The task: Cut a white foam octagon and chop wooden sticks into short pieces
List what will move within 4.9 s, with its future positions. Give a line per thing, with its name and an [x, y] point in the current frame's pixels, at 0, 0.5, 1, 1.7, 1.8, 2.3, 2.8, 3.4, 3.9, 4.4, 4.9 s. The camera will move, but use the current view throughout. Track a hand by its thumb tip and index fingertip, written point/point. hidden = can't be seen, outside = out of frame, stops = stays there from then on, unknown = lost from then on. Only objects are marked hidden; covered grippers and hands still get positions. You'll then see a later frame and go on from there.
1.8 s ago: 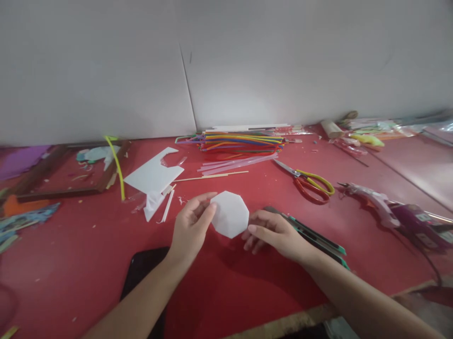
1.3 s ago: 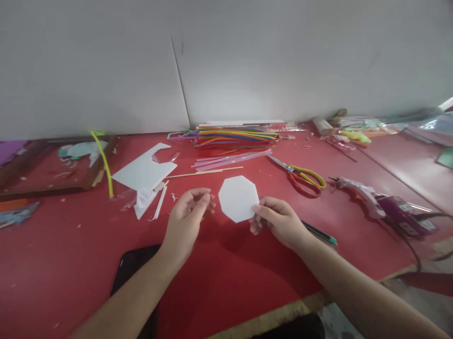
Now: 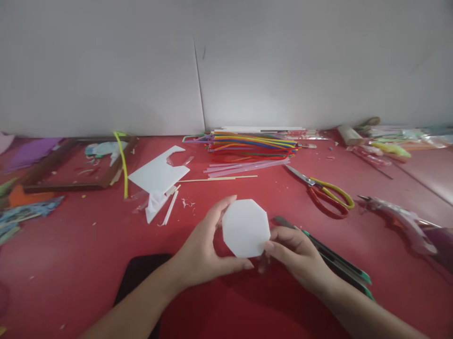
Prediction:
white foam octagon: [246, 228] [255, 254] [256, 259] [249, 235] [244, 237] [239, 237] [234, 247] [235, 243] stops
green and black utility knife: [330, 258] [330, 258] [330, 258] [330, 258] [330, 258] [330, 258] [330, 258] [307, 251] [279, 254] stops
left hand: [249, 269]/[232, 198] [253, 303]/[246, 216] [255, 311]/[251, 222] [240, 231]/[237, 217] [234, 226]/[236, 214] [231, 222]/[231, 203] [230, 229]/[233, 221] [236, 264]/[253, 246] [240, 268]/[253, 245] stops
right hand: [265, 245]/[262, 252] [272, 311]/[259, 214] [265, 312]/[261, 219] [251, 278]/[260, 210] [252, 280]/[257, 214] [262, 236]/[261, 230] [277, 231]/[270, 229] [297, 247]/[283, 222] [279, 255]/[253, 234] [281, 259]/[254, 237] [279, 259]/[250, 240]

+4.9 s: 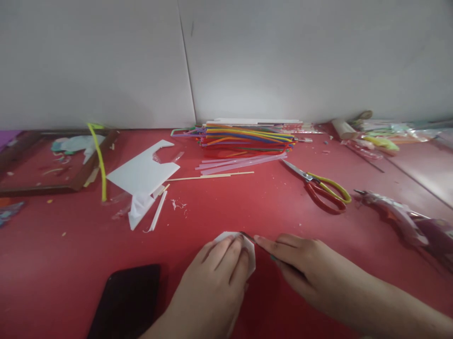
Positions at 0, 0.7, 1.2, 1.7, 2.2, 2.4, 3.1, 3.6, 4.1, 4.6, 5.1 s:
white foam octagon: [236, 249] [236, 248] [235, 249] [236, 250] [235, 250] [236, 249] [235, 251] [235, 252] [236, 252] [236, 254] [241, 269]
green and black utility knife: [285, 264] [283, 264] [284, 267] [284, 271] [283, 270] [282, 268] [283, 273] [289, 279] [295, 284] [312, 303] [308, 285]
left hand: [239, 275]/[251, 247] [242, 272]/[253, 246] [239, 272]/[253, 247] [245, 274]/[255, 248] [244, 273]/[254, 248] [243, 274]/[254, 248] [238, 270]/[253, 247] [240, 270]/[254, 250] [241, 271]/[253, 250] [245, 273]/[251, 248] [239, 288]/[250, 253]
right hand: [281, 262]/[249, 242] [280, 264]/[250, 244] [282, 262]/[250, 240] [285, 267]/[253, 247] [282, 266]/[252, 254] [280, 266]/[249, 243] [279, 269]/[246, 246] [288, 275]/[250, 250] [298, 287]/[256, 258] [313, 302]/[272, 262] [305, 283]/[273, 245]

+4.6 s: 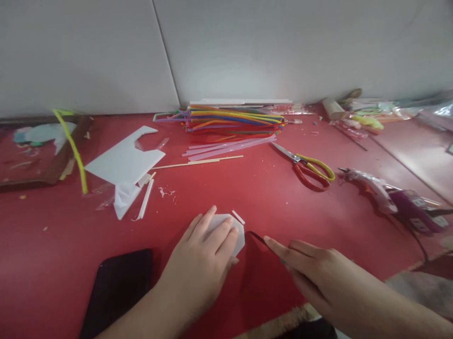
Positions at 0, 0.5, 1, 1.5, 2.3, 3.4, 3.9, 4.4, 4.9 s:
white foam octagon: [225, 234] [230, 247] [229, 242] [231, 242] [229, 241] [234, 253] [231, 243] stops
green and black utility knife: [292, 268] [288, 254] [282, 240] [285, 243] [285, 244] [284, 263] [279, 259] stops
short white foam strip: [239, 218] [239, 218] [240, 208] [248, 204] stops
left hand: [233, 250]/[239, 228] [229, 263]/[238, 232] [226, 261]/[237, 236] [233, 259]/[226, 232] [238, 265]/[247, 239] [239, 274]/[251, 247] [238, 259]/[246, 235] stops
right hand: [294, 268]/[258, 238] [287, 253]/[259, 224] [279, 238]/[256, 215] [283, 243]/[258, 216] [282, 243]/[257, 217] [286, 267]/[255, 229] [279, 258]/[249, 227] stops

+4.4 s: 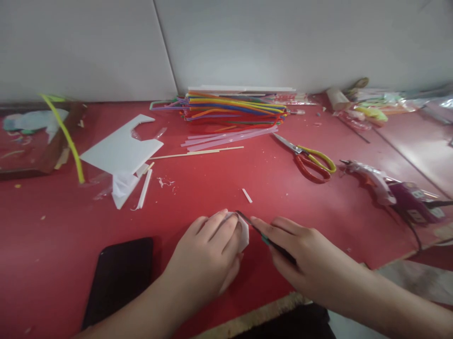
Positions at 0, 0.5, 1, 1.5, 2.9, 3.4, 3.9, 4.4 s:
green and black utility knife: [276, 248] [276, 248] [276, 249] [277, 250] [273, 251] [274, 251] [287, 266] [299, 257]
right hand: [277, 248]/[247, 217] [277, 249]/[248, 218] [276, 249]/[247, 220] [275, 248]/[244, 221] [271, 248]/[244, 223] [270, 251]/[244, 236] [286, 264]/[253, 231] [297, 259]/[269, 225]

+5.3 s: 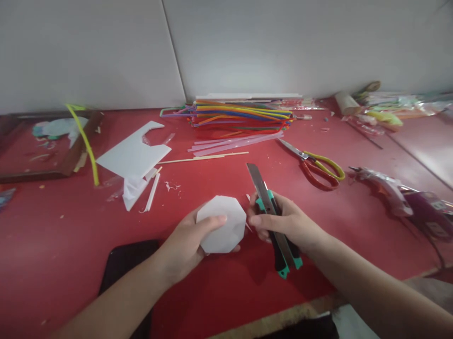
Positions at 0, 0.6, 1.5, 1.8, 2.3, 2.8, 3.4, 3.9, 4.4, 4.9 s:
white foam octagon: [222, 224] [266, 182] [248, 201] [236, 226] [232, 228] [237, 229] stops
green and black utility knife: [276, 226] [304, 206] [289, 216] [286, 219] [281, 233] [278, 237] [279, 240] [278, 245] stops
left hand: [227, 214]/[235, 206] [247, 222]/[233, 194] [221, 197]/[217, 180] [228, 215]/[232, 200] [244, 247]/[241, 218] [241, 249]/[253, 222] [240, 248]/[248, 227] [237, 246]/[253, 223] [234, 249]/[254, 224] [234, 247]/[253, 224]
right hand: [250, 219]/[253, 206] [284, 188]/[291, 187] [265, 202]/[274, 199] [265, 206]/[262, 198] [278, 235]/[256, 210] [279, 242]/[252, 217] [278, 242]/[251, 217] [278, 243]/[252, 223] [278, 242]/[250, 223] [277, 245]/[251, 232]

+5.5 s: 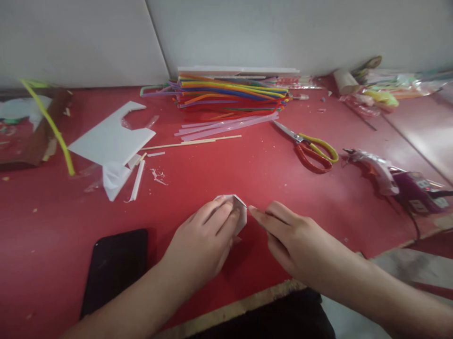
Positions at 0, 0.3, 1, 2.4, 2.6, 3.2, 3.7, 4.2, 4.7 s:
white foam octagon: [229, 215] [229, 215] [233, 225] [240, 198] [243, 192] [238, 191] [223, 219] [226, 216] [227, 217]
green and black utility knife: [273, 235] [278, 241] [297, 223] [273, 198] [275, 195] [271, 196] [276, 214] [272, 222] [270, 223]
short white foam strip: [241, 201] [241, 201] [241, 201] [225, 172] [186, 152] [156, 163] stops
left hand: [229, 232]/[244, 210] [232, 232]/[239, 214] [245, 242]/[241, 212] [218, 176]/[216, 179] [182, 156]/[179, 155] [236, 189]/[219, 165] [231, 236]/[230, 204] [229, 235]/[238, 212] [230, 234]/[239, 208]
right hand: [272, 234]/[240, 222] [277, 238]/[250, 217] [293, 223]/[275, 201] [254, 200]/[253, 174] [255, 194]/[258, 174] [252, 196]/[260, 189] [275, 217]/[263, 215] [269, 224]/[248, 205] [269, 226]/[245, 207]

